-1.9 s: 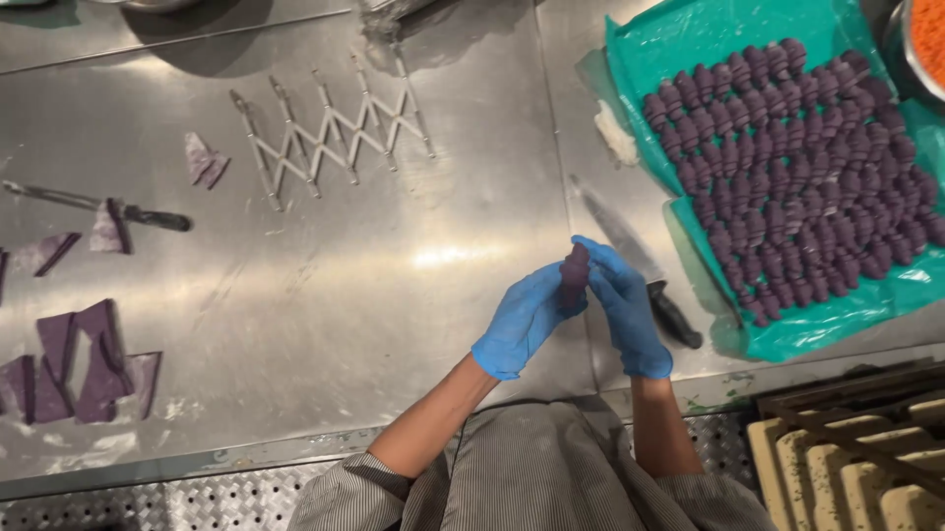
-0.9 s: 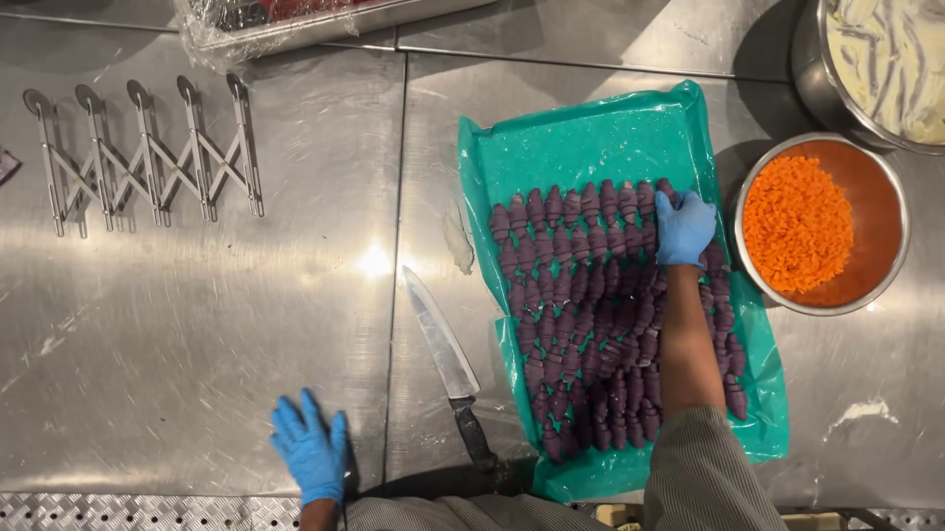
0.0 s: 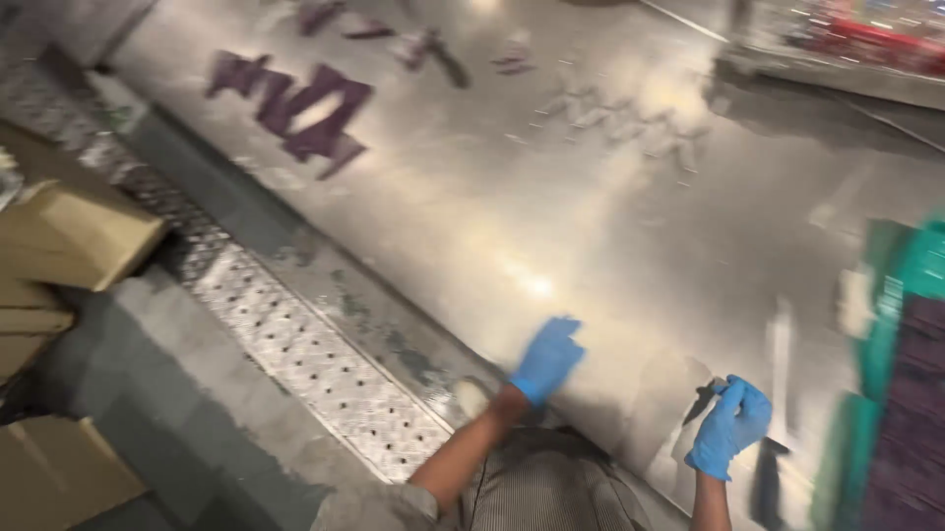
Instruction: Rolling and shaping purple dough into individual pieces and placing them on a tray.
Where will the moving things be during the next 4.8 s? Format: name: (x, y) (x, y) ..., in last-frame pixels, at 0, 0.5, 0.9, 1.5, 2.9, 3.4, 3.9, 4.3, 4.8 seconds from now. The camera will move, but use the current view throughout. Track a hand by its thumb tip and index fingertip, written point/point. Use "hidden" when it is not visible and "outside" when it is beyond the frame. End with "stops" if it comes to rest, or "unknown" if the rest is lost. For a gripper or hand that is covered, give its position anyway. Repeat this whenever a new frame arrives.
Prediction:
purple dough piece: (343, 155) (343, 155) (285, 225) (273, 251) (392, 397) (398, 385) (408, 367) (403, 384) (427, 404)
left hand: (578, 347)/(580, 335) (372, 346)/(377, 322) (317, 336)/(314, 319) (316, 307)/(327, 289) (401, 444)/(411, 432) (409, 461)/(423, 413) (412, 469)/(427, 421) (404, 469)/(422, 426) (411, 427)/(422, 416)
right hand: (731, 374)/(725, 375) (422, 259)/(433, 241) (321, 226)/(333, 213) (320, 263)/(329, 255) (421, 374)/(415, 374) (430, 362)/(423, 363) (471, 288)/(462, 293) (472, 305)/(476, 297) (436, 449)/(441, 435)

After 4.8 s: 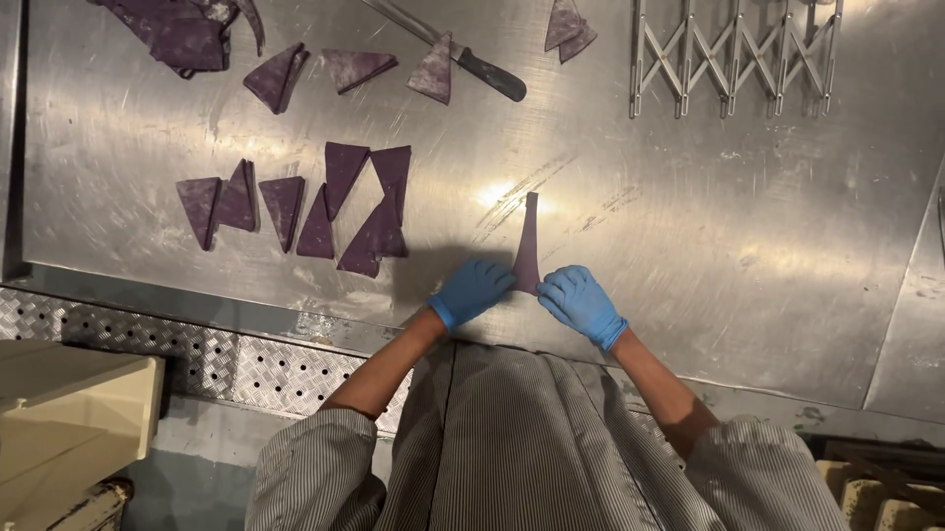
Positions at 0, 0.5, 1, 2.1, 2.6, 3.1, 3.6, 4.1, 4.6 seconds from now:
purple dough piece: (527, 255) (525, 258) (517, 258) (520, 253) (518, 254) (519, 249) (518, 252) (526, 230) (550, 217)
left hand: (503, 293)/(509, 279) (502, 291)/(504, 285) (502, 288)/(501, 282) (514, 286)/(511, 272) (515, 286)/(517, 274) (515, 276)/(515, 261) (514, 273)/(516, 254) (523, 242)/(534, 229) (541, 227)/(560, 218)
right hand: (541, 300)/(541, 287) (537, 294)/(541, 284) (537, 293)/(539, 282) (522, 294)/(522, 282) (521, 283)/(522, 270) (520, 276)/(522, 261) (518, 275)/(520, 255) (525, 252)/(534, 220) (560, 233)/(555, 192)

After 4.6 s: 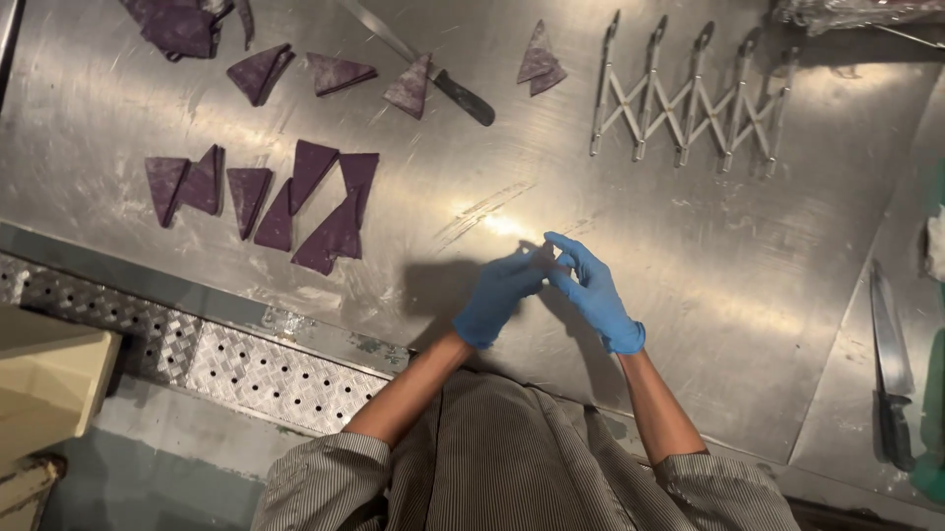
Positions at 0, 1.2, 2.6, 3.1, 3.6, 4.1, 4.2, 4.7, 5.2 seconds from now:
purple dough piece: (543, 260) (738, 419) outside outside outside hidden hidden hidden hidden
left hand: (534, 268)/(553, 261) (736, 415)/(748, 408) outside outside (914, 433)/(898, 415) (832, 431)/(816, 407) (829, 433)/(813, 405) (747, 425)/(758, 416) (627, 422)/(634, 406)
right hand: (553, 275)/(548, 237) (734, 431)/(779, 417) outside outside outside outside outside (867, 324)/(861, 317) (604, 252)/(615, 217)

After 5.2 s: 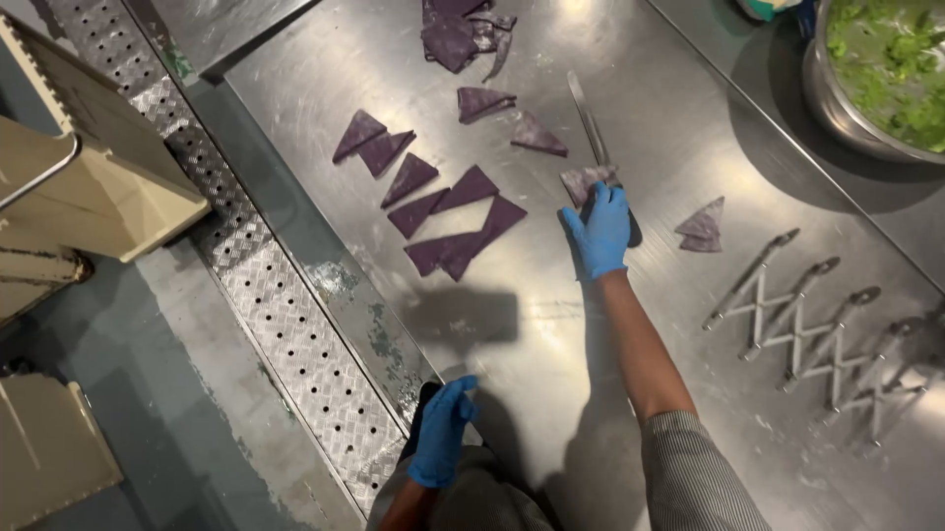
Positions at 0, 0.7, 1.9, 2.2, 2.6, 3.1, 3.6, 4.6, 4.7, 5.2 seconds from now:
purple dough piece: hidden hidden (525, 411) (509, 452) (510, 417) (519, 388) (526, 379) (537, 381) (535, 384) (519, 388)
purple dough triangle: (503, 215) (489, 241) (606, 400) stops
left hand: (455, 388)/(472, 382) (432, 292)/(447, 294) (509, 416)/(524, 415) (504, 453)/(521, 440) (496, 434)/(501, 423) (488, 408)/(489, 408) (501, 438)/(520, 403) (496, 437)/(523, 411) (483, 417)/(506, 400) (474, 397)/(485, 397)
right hand: (564, 209)/(596, 185) (485, 236)/(497, 227) (507, 428)/(517, 416) (535, 482)/(520, 468) (532, 404)/(514, 397) (533, 377)/(525, 368) (541, 365)/(529, 362) (615, 335)/(621, 326) (562, 387)/(572, 374) (508, 429)/(516, 417)

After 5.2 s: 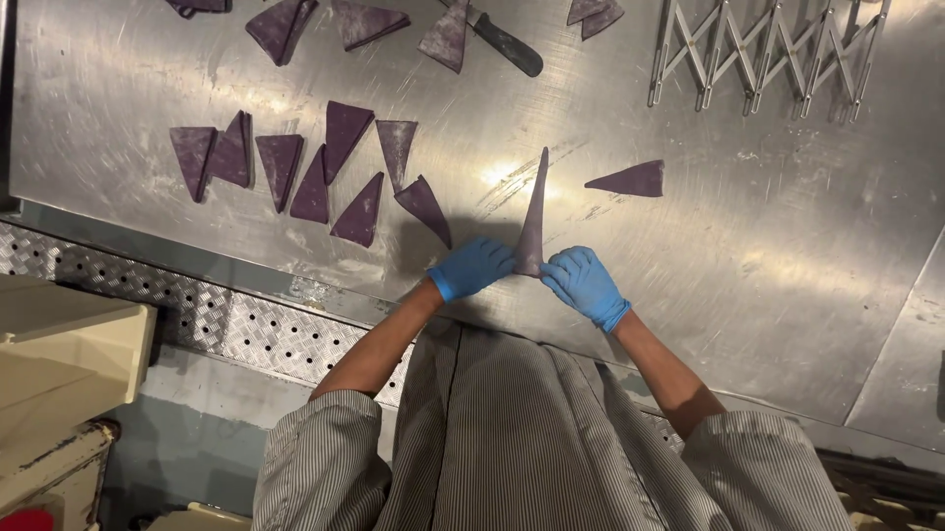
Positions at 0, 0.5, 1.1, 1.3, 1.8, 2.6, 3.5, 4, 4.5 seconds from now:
purple dough piece: (532, 236) (530, 235) (521, 235) (522, 237) (520, 241) (516, 235) (516, 231) stops
left hand: (499, 274)/(510, 266) (510, 268)/(510, 260) (505, 280)/(507, 264) (511, 279)/(506, 269) (513, 270)/(506, 260) (511, 271)/(513, 254) (509, 257)/(513, 246) (512, 255)/(511, 236) (515, 249)/(513, 228)
right hand: (545, 282)/(544, 267) (536, 273)/(540, 264) (526, 285)/(531, 262) (519, 280)/(529, 263) (515, 282)/(526, 261) (520, 274)/(520, 253) (519, 263)/(522, 243) (514, 263)/(519, 240) (517, 250)/(521, 230)

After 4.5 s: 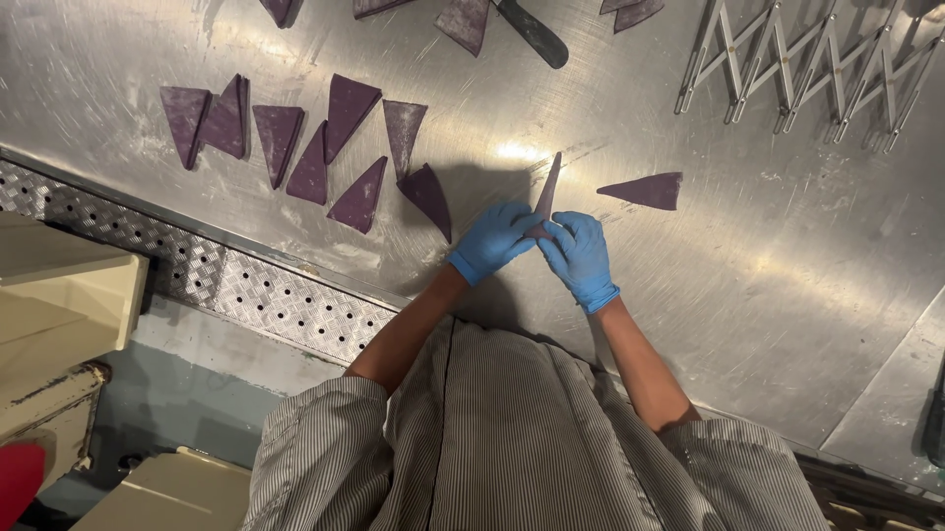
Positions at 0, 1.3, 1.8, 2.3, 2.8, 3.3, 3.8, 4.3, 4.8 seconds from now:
purple dough piece: (542, 217) (584, 233) (681, 299) (831, 382) outside outside outside outside outside
left hand: (537, 241)/(538, 220) (578, 254)/(588, 240) (681, 316)/(690, 295) (840, 389)/(840, 369) outside outside outside outside outside
right hand: (540, 244)/(548, 223) (589, 252)/(606, 202) (682, 320)/(723, 277) (827, 398)/(875, 375) outside outside outside outside outside

